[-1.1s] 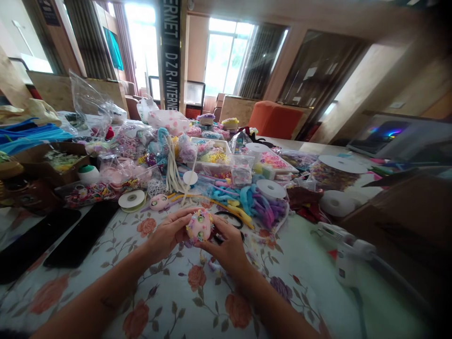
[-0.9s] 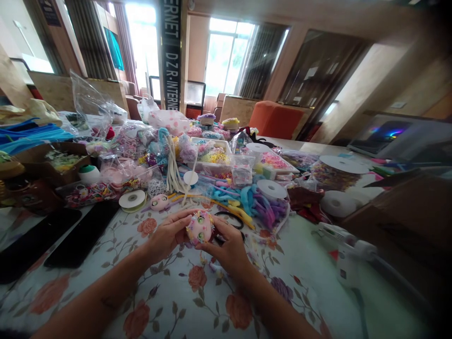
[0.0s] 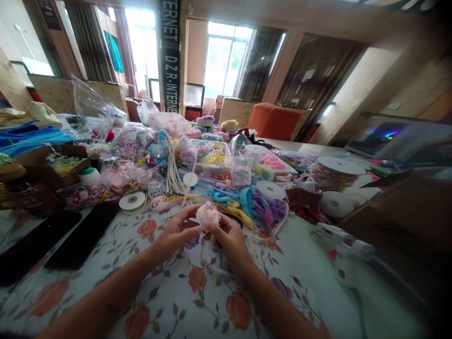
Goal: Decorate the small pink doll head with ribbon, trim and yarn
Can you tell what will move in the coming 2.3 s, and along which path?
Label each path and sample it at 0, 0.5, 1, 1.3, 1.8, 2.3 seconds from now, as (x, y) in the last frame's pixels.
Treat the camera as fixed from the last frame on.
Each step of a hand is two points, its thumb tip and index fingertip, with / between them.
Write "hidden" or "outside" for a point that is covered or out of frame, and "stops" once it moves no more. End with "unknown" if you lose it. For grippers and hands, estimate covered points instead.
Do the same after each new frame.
pink doll head with green eyes: (208, 218) (199, 215) (196, 213) (195, 212) (192, 209) (198, 214)
white ribbon trim with pastel tufts: (203, 254) (202, 254) (204, 233) (208, 229) stops
left hand: (201, 225)/(204, 206) (201, 223)/(198, 205) (194, 215)/(198, 207) (194, 213)/(195, 204) (190, 209)/(189, 201) (195, 211)/(197, 209)
right hand: (207, 222)/(203, 215) (200, 230)/(196, 218) (200, 233)/(203, 237) (208, 226)/(207, 230) (206, 227)/(207, 235) (201, 227)/(205, 226)

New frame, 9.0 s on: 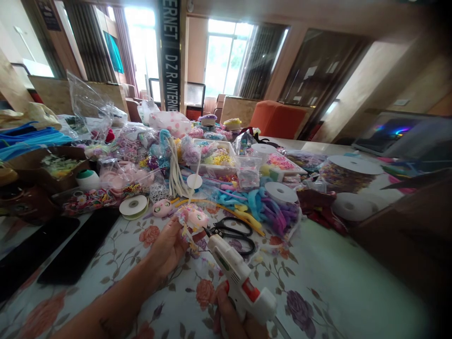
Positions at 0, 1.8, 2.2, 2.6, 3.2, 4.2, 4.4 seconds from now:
white ribbon trim with pastel tufts: (194, 250) (195, 250) (200, 258) (207, 265) (231, 271) (205, 243) (213, 235)
white hot glue gun: hidden hidden (323, 285) (376, 266) (370, 263) stops
left hand: (189, 213)/(190, 206) (186, 216)/(188, 209) (182, 214)/(189, 210) (189, 217)/(197, 214) (190, 217)/(191, 206) (197, 223)/(188, 199) (197, 222)/(190, 201)

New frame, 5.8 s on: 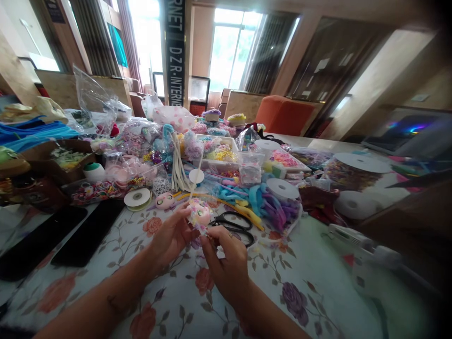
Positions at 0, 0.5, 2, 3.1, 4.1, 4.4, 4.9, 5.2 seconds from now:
white ribbon trim with pastel tufts: (205, 232) (208, 226) (208, 229) (206, 240) (203, 241) stops
left hand: (193, 208)/(195, 203) (192, 207)/(197, 204) (195, 212)/(201, 206) (199, 213)/(199, 211) (202, 219)/(199, 209) (202, 218)/(199, 207) (204, 219)/(203, 206) (204, 219)/(203, 206)
right hand: (204, 238)/(203, 243) (210, 228)/(211, 237) (211, 228)/(213, 236) (206, 222)/(210, 231) (205, 224)/(209, 235) (205, 225)/(210, 233) stops

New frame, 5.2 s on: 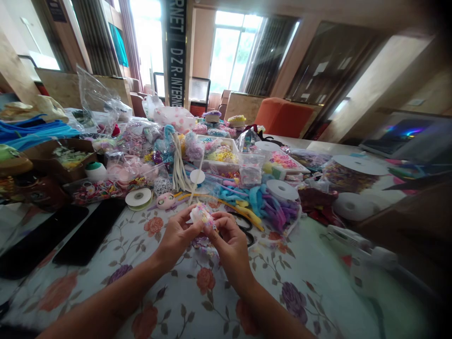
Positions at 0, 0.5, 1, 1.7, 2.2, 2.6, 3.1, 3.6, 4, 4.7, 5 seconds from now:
left hand: (206, 219)/(205, 206) (204, 221)/(202, 205) (205, 220)/(202, 207) (194, 209)/(198, 202) (192, 208)/(198, 206) (192, 207)/(199, 205) (193, 209)/(199, 207) (194, 208)/(197, 207) (195, 210)/(196, 210) (204, 218)/(203, 204) (203, 216)/(200, 204)
right hand: (207, 224)/(213, 231) (208, 226)/(218, 218) (207, 225)/(215, 215) (204, 226)/(214, 213) (200, 235)/(215, 207) (201, 234)/(214, 207) (200, 236)/(209, 209) (199, 236)/(207, 211) (198, 237)/(206, 213) (207, 221)/(211, 210) (207, 221)/(208, 212)

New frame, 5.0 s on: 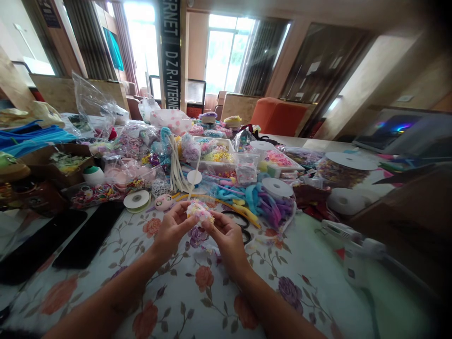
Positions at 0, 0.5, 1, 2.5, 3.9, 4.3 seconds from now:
pink doll head with green eyes: (200, 213) (200, 213) (198, 212) (200, 217) (186, 203) (175, 200)
white ribbon trim with pastel tufts: (203, 238) (204, 238) (208, 226) (217, 224) (207, 230) (201, 218)
black scissors: (239, 225) (239, 225) (239, 225) (239, 225) (221, 225) (237, 226)
left hand: (199, 215)/(196, 204) (199, 215)/(197, 205) (195, 211)/(198, 205) (198, 221)/(199, 205) (186, 203)/(188, 195) (172, 196)/(172, 194)
right hand: (204, 220)/(205, 212) (203, 220)/(206, 215) (206, 218)/(208, 214) (209, 217)/(210, 222) (225, 228)/(224, 221) (245, 227)/(242, 218)

